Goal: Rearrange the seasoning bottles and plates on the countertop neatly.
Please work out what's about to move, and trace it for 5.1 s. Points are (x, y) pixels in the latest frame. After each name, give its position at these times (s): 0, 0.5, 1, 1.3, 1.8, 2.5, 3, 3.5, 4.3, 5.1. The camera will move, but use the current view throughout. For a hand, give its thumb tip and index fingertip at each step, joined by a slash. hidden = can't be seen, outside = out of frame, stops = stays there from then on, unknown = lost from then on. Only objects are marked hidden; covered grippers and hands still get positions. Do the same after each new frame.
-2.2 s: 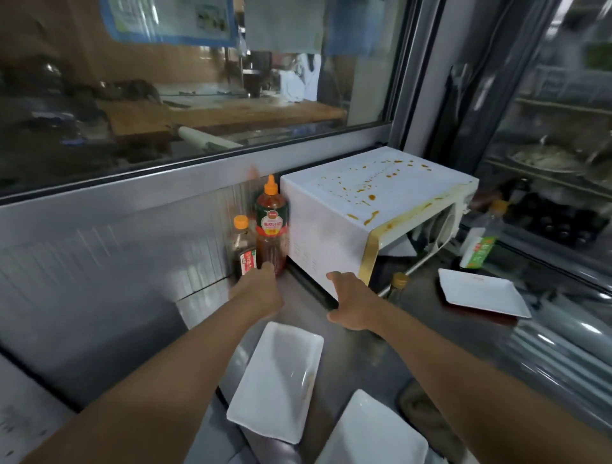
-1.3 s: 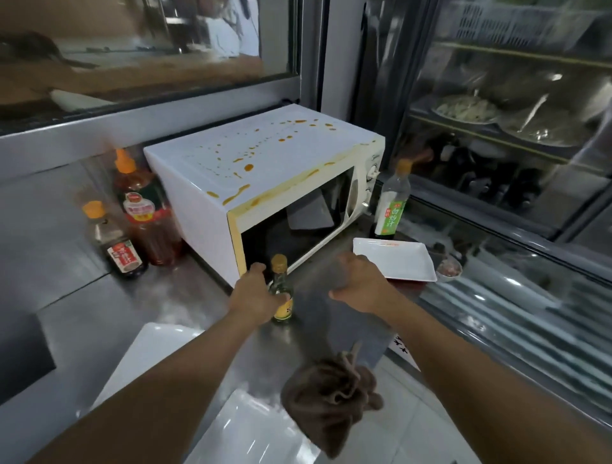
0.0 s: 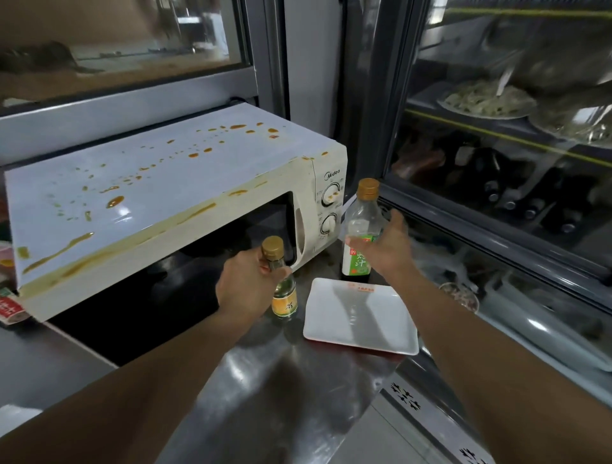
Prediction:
small glass bottle with yellow label: (280, 281) (277, 284) (231, 298) (141, 349) outside outside outside outside outside outside
tall bottle with green and white label: (361, 232) (363, 230) (348, 215) (293, 235) (49, 319) outside outside outside outside outside
left hand: (287, 265)/(278, 265) (286, 267)/(276, 265) (244, 268)/(230, 270) (168, 295)/(134, 314) outside outside outside outside outside outside
right hand: (345, 239)/(388, 213) (343, 228)/(379, 221) (323, 205)/(372, 194) (255, 217)/(322, 193) outside/(78, 243) outside outside outside outside outside

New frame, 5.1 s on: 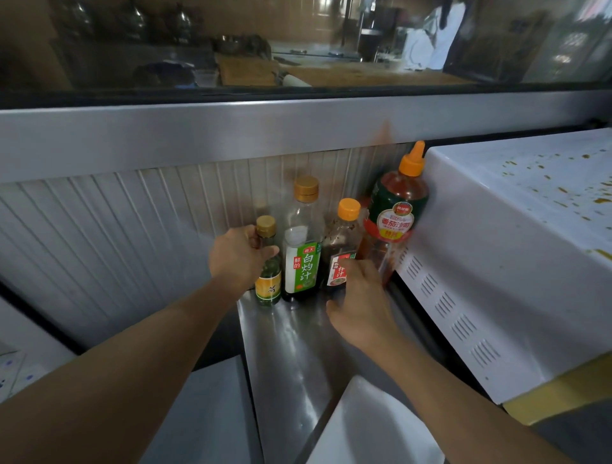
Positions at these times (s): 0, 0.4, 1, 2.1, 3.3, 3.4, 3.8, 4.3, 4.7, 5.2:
white rectangular plate: (373, 430) (373, 430) (373, 430) (373, 430) (337, 459) (334, 457) outside outside outside outside
left hand: (275, 245)/(265, 244) (275, 250)/(262, 245) (268, 257)/(260, 247) (284, 381)/(264, 330) outside outside outside outside outside outside
right hand: (332, 297)/(338, 263) (333, 303)/(339, 266) (335, 309)/(345, 268) (363, 396)/(364, 316) outside/(421, 421) (424, 460)/(423, 429) outside outside outside outside

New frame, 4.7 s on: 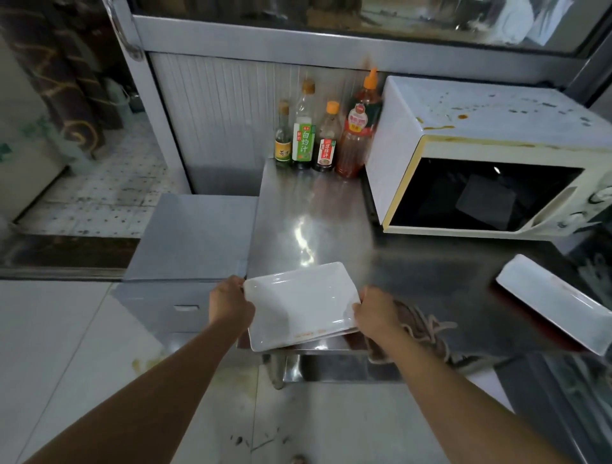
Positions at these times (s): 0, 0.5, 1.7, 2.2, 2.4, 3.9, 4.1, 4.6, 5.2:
white rectangular plate: (301, 304) (292, 311) (240, 295) (240, 295) (240, 295) (240, 295) (240, 295) (240, 295) (306, 331)
white rectangular plate: (557, 301) (557, 301) (557, 301) (530, 302) (528, 303) (305, 302) stops
left hand: (239, 302)/(245, 288) (241, 305)/(245, 289) (490, 303)/(477, 284) (501, 282)/(490, 267) (489, 282)/(491, 278) (247, 335)/(252, 336) (250, 333)/(250, 335) (251, 330)/(245, 326) (253, 321)/(252, 326)
right hand: (360, 301)/(361, 298) (357, 303)/(359, 298) (578, 334)/(601, 322) (599, 333)/outside (591, 344)/(600, 332) (370, 303)/(358, 285) (362, 303)/(352, 286) (355, 304)/(350, 282) (350, 307)/(352, 289)

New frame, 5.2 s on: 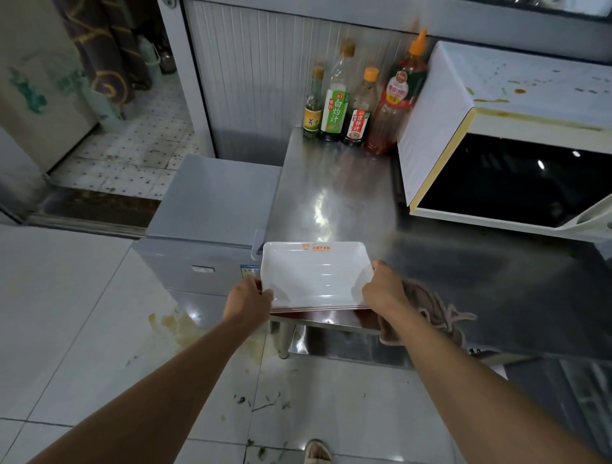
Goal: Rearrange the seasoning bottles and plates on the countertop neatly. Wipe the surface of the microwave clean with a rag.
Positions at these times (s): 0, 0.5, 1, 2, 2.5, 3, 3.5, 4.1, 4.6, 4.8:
white rectangular plate: (317, 306) (322, 256) (322, 204) (321, 181) (326, 167) stops
white rectangular plate: (317, 310) (326, 251) (330, 186) (324, 177) (325, 170) stops
white rectangular plate: (317, 275) (327, 215) (332, 154) (328, 145) stops
brown rag: (426, 316) (426, 316) (426, 316) (426, 316) (426, 316) (426, 316) (426, 316) (406, 318) (443, 333) (493, 334)
left hand: (267, 288)/(265, 292) (275, 229)/(272, 233) (286, 168)/(284, 171) (287, 154)/(285, 157) (294, 169)/(284, 155) (301, 231)/(300, 203) (349, 296)/(343, 260) (379, 327)/(369, 291) (414, 327)/(387, 284) (462, 318)/(449, 274)
right hand: (366, 286)/(370, 269) (380, 232)/(377, 221) (370, 170)/(368, 164) (360, 164)/(363, 156) (347, 179)/(355, 164) (364, 240)/(373, 206) (427, 308)/(441, 266) (421, 305)/(420, 283) (451, 315)/(464, 310) (500, 309)/(499, 299)

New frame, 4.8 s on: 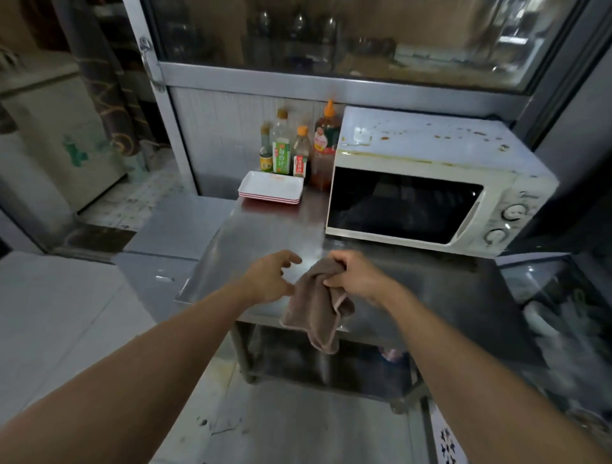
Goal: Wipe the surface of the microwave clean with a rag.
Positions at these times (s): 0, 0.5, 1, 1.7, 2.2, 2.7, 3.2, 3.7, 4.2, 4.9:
brown rag: (318, 301) (288, 290) (320, 255) (420, 202) (465, 187) (463, 160) (432, 123) (429, 120) (475, 122) (516, 169)
left hand: (299, 290)/(300, 261) (291, 243)/(284, 244) (331, 197)/(316, 193) (397, 155)/(407, 148) (415, 166)/(411, 163) (417, 120)/(412, 126) (443, 96)/(464, 87) (431, 82)/(448, 63) (465, 77)/(451, 72) (493, 154)/(486, 136)
right hand: (324, 283)/(318, 274) (335, 269)/(356, 268) (365, 252)/(386, 264) (492, 171)/(504, 185) (563, 122)/(553, 139) (544, 110)/(542, 130) (468, 99)/(451, 82) (453, 115)/(457, 113) (499, 110)/(503, 88) (535, 156)/(531, 136)

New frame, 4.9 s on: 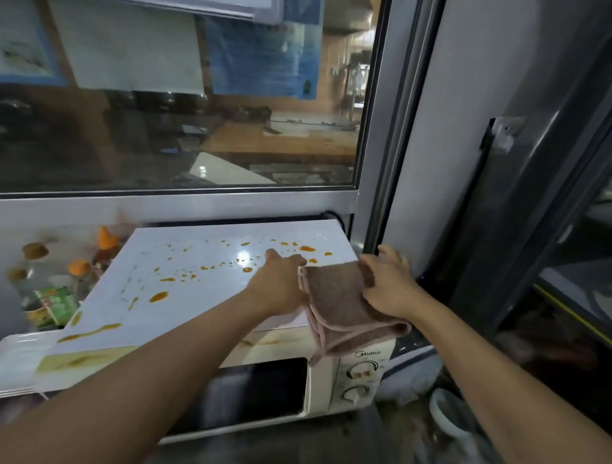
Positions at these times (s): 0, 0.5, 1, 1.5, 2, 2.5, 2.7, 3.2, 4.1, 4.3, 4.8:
brown rag: (349, 306) (336, 287) (319, 242) (318, 269) (289, 252) (275, 245) (250, 256) (234, 247) (185, 277) (199, 265) (174, 273)
left hand: (313, 296)/(306, 264) (286, 255)/(291, 236) (268, 234)/(272, 236) (265, 233)/(277, 227) (226, 235)/(238, 235) (197, 237)/(211, 231) (193, 235)/(205, 228) (154, 237)/(169, 231) (109, 255)/(129, 244) (106, 266)/(128, 254) (107, 268)/(118, 256)
right hand: (366, 285)/(358, 254) (314, 276)/(326, 250) (303, 235)/(311, 217) (303, 262)/(295, 242) (266, 248)/(258, 231) (247, 234)/(244, 220) (219, 255)/(213, 235) (206, 237)/(203, 223) (155, 281)/(139, 260) (173, 256)/(171, 236) (149, 278)/(145, 252)

